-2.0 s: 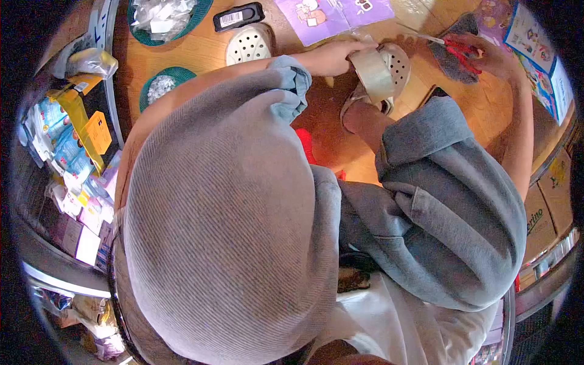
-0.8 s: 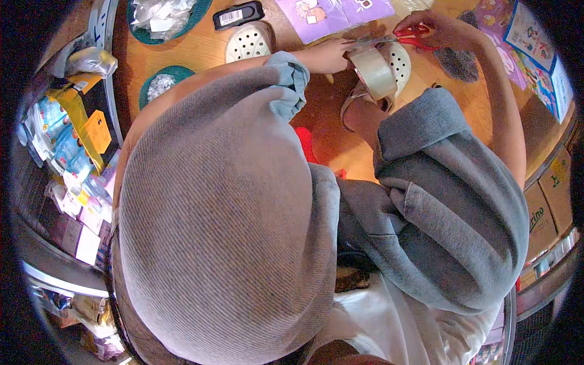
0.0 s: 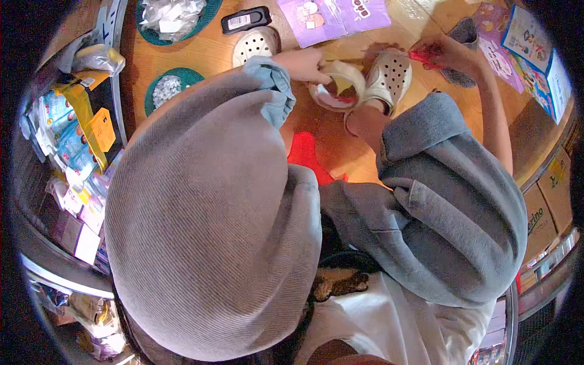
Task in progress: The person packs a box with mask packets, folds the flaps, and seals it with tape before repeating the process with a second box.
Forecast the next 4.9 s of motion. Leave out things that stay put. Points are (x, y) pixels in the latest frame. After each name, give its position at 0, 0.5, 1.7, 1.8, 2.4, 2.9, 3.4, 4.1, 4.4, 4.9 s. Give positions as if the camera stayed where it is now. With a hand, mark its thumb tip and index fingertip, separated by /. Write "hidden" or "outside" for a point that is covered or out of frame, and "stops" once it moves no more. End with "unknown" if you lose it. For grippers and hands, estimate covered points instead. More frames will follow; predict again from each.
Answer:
clear packing tape roll: (337, 86) (316, 84) stops
red-handled scissors: (412, 55) (413, 34) (420, 30) stops
purple mask box: (334, 16) (334, 16) (336, 7) (336, 7) (334, 9) (333, 9) (334, 7) (434, 5) hidden hidden
left hand: (327, 85)/(316, 74) (304, 84)/(289, 77) (342, 21)/outside (342, 21)/outside (339, 20)/outside (340, 20)/outside outside outside outside outside
right hand: (426, 64)/(412, 53) (416, 55)/(418, 48) (375, 38)/(376, 41) (371, 36)/(373, 40) (368, 34)/(368, 43) (372, 37)/(387, 40) (389, 29)/(393, 31) (476, 62)/(458, 45) unknown

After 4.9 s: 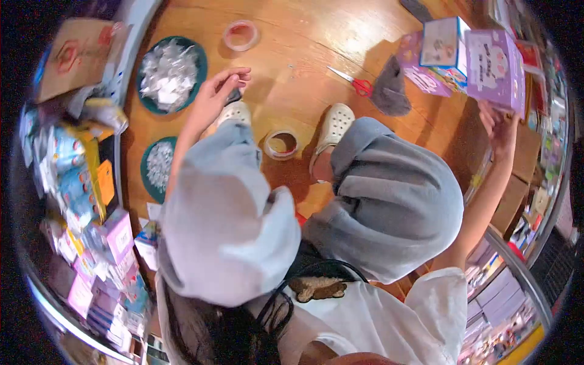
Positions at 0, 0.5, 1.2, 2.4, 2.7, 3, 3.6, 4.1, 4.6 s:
blue and white cardboard box: (148, 243) (148, 243) (168, 263) hidden hidden (41, 206) (301, 7) (293, 64) (290, 79)
left hand: (239, 77)/(249, 72) (179, 238)/(175, 232) (175, 273)/(153, 274) (113, 361)/(91, 359) unknown
right hand: (517, 110)/(493, 104) (437, 162)/(427, 155) (440, 193)/(439, 180) (489, 244)/(485, 219) (485, 306)/(504, 278) unknown

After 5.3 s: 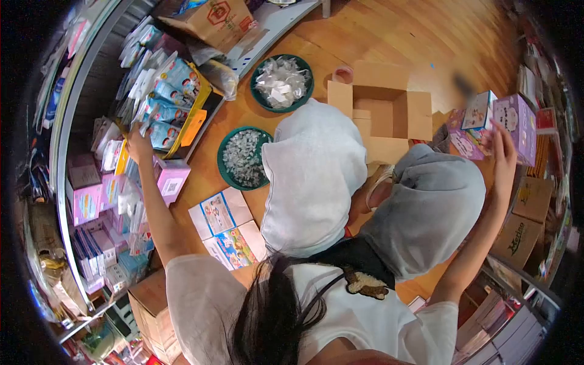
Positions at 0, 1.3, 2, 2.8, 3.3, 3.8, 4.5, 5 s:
blue kids mask packet: hidden (347, 49) (377, 59) (387, 86) (381, 95) stops
left hand: (148, 130)/(140, 126) (299, 53)/(293, 54) (350, 75)/(343, 69) (363, 115)/(370, 96) (358, 127)/(366, 112) (361, 131)/(364, 122) (361, 131)/(365, 114) (355, 123)/(352, 117)
right hand: (497, 132)/(491, 122) (381, 74)/(361, 44) (403, 98)/(393, 77) (384, 109)/(381, 99) (376, 132)/(379, 114) (376, 131)/(377, 123) (371, 137)/(376, 113) (370, 137)/(377, 115)

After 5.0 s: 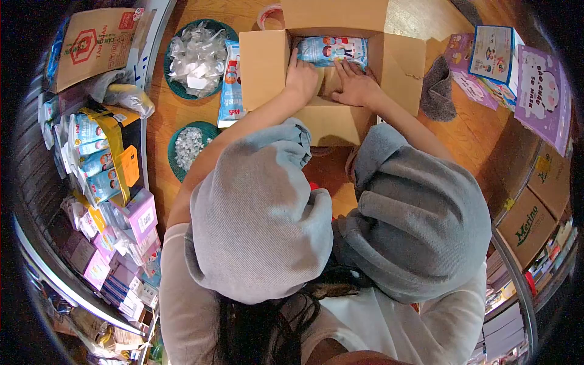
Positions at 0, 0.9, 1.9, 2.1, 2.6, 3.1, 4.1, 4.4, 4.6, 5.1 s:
blue kids mask packet: (231, 83) (226, 87) (326, 69) (326, 68) (328, 80) (328, 79) (326, 78) (320, 96) stops
left hand: (309, 79)/(302, 71) (233, 115)/(216, 106) (290, 75)/(290, 56) (296, 70)/(301, 47) (303, 91)/(327, 78) (307, 96)/(325, 85) (306, 104)/(299, 97) (293, 67)/(299, 56) (216, 85)/(221, 79) (295, 129)/(317, 102)
right hand: (333, 95)/(339, 59) (357, 34)/(345, 31) (379, 71)/(361, 41) (371, 72)/(360, 51) (353, 71)/(348, 61) (342, 89)/(337, 76) (327, 94)/(337, 94) (362, 51)/(360, 41) (443, 44)/(441, 41) (385, 87)/(368, 71)

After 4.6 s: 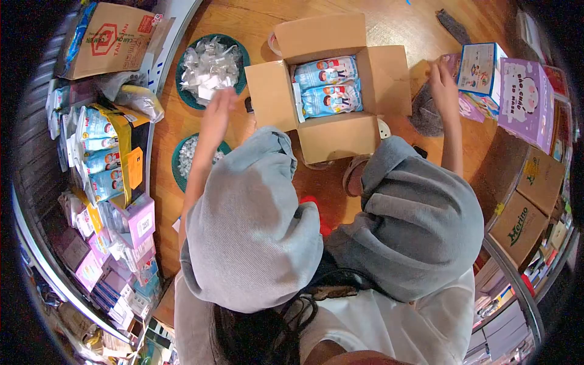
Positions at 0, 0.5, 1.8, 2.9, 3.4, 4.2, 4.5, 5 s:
clear packing tape roll: (318, 165) (318, 165) (318, 165) (318, 165) (318, 165) (318, 165) (318, 165) (320, 152)
red-handled scissors: hidden hidden (405, 106) (405, 106) (405, 106) (392, 99) (398, 103) (398, 103)
left hand: (232, 95)/(236, 90) (301, 139)/(321, 116) (297, 111)/(286, 87) (305, 43)/(302, 19) (324, 106)/(329, 78) (323, 107)/(327, 78) (323, 104)/(327, 78) (301, 165)/(311, 157)
right hand: (431, 64)/(430, 62) (381, 103)/(366, 89) (367, 93)/(377, 71) (365, 91)/(368, 84) (365, 92)/(369, 85) (391, 105)/(396, 97) (384, 97)/(390, 79) (352, 106)/(350, 84)

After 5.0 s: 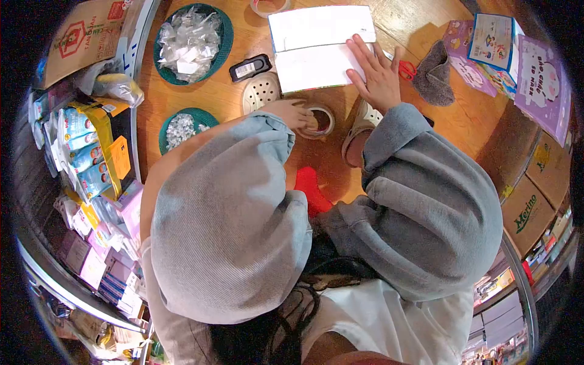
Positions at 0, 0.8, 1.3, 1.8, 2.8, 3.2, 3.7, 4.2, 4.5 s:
clear packing tape roll: (316, 120) (324, 126) (359, 73) (359, 44) (354, 41) (365, 21) (344, 1) (290, 12) (289, 21)
left hand: (295, 135)/(306, 126) (279, 135)/(299, 128) (302, 85)/(328, 81) (295, 14)/outside (321, 27)/(317, 20) (299, 11)/(299, 8) (228, 5)/(234, 7) (187, 65)/(198, 56) (223, 57)/(234, 59)
right hand: (350, 69)/(348, 44) (364, 62)/(354, 42) (398, 53)/(378, 38) (378, 69)/(369, 47) (361, 76)/(360, 53) (363, 46)/(367, 15) (329, 10)/outside (313, 29)/outside (277, 44)/(217, 22)

